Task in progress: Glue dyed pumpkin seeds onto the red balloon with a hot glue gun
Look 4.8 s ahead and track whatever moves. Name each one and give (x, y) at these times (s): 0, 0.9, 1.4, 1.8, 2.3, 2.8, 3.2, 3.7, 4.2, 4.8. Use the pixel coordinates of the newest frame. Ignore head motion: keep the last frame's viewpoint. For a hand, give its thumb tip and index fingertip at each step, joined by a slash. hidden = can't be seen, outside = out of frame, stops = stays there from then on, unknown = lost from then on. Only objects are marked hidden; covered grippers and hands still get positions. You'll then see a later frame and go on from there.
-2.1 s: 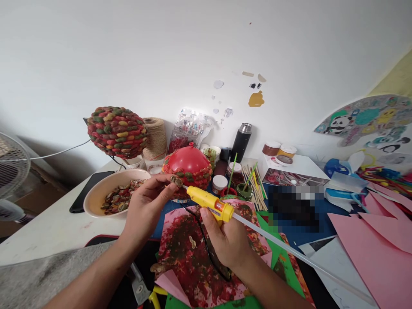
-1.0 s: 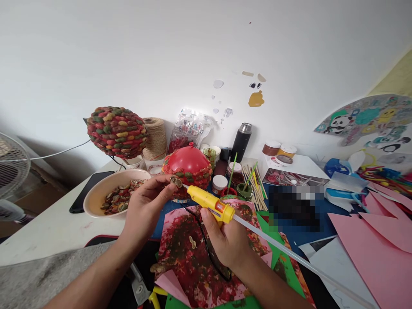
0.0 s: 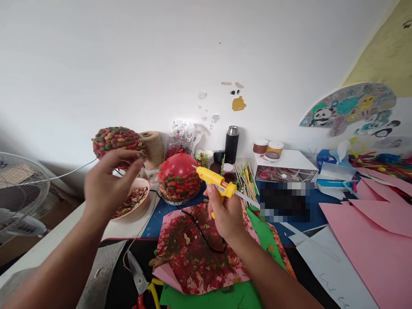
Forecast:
yellow hot glue gun: (216, 181) (211, 182) (209, 183) (209, 184) (206, 186) (206, 187) (208, 186) (207, 188) (209, 190) (212, 192)
right hand: (209, 184)/(205, 197) (204, 187)/(203, 203) (202, 188)/(202, 204) (202, 189)/(203, 207) (200, 191)/(198, 202) (199, 192)/(197, 208) (201, 190)/(197, 200) (200, 191)/(198, 200) unknown

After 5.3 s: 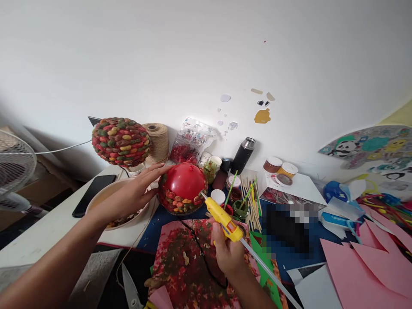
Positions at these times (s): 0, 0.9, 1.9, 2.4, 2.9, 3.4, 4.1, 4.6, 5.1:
yellow hot glue gun: (223, 219) (219, 220) (222, 226) (214, 232) (204, 239) (218, 224) (214, 225) (214, 224) (220, 220)
left hand: (157, 186)/(170, 166) (170, 187)/(171, 165) (143, 180)/(145, 179) (131, 212)/(128, 218) (134, 205)/(126, 207) (199, 250)/(188, 244) (203, 247)/(195, 241) (197, 248)/(196, 237) (198, 250)/(205, 227)
right hand: (214, 222)/(207, 223) (210, 224)/(204, 226) (211, 231)/(204, 229) unknown

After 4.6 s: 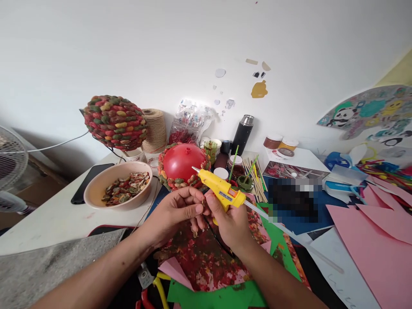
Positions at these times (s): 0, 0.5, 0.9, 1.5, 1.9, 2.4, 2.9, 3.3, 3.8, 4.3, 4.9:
yellow hot glue gun: (221, 188) (227, 184) (229, 183) (244, 175) (229, 187) (218, 194) (213, 196) stops
left hand: (206, 207)/(203, 203) (206, 213)/(212, 192) (208, 221)/(217, 196) (219, 256)/(234, 233) (175, 177)/(172, 169) (180, 181)/(173, 178) (181, 181)/(175, 178) stops
right hand: (208, 193)/(205, 200) (229, 184)/(204, 187) (233, 183)/(205, 183) (249, 174)/(219, 180) (225, 190)/(208, 197) (211, 200)/(201, 207) (207, 200)/(204, 215) (207, 198)/(203, 214) (207, 199)/(201, 213) (206, 198)/(204, 215) (205, 199)/(209, 218)

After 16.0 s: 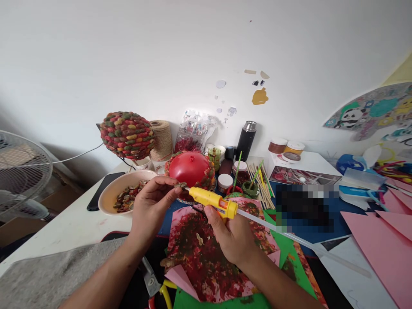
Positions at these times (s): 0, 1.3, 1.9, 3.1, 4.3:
yellow hot glue gun: (213, 202) (214, 201) (214, 201) (226, 190) (220, 192)
left hand: (183, 188)/(175, 184) (182, 187)/(175, 185) (182, 187)/(174, 185) (186, 194)/(181, 195) (188, 185)/(183, 189)
right hand: (207, 206)/(215, 226) (206, 204)/(213, 227) (207, 204)/(212, 223) (221, 193)/(217, 210) (215, 198)/(218, 215)

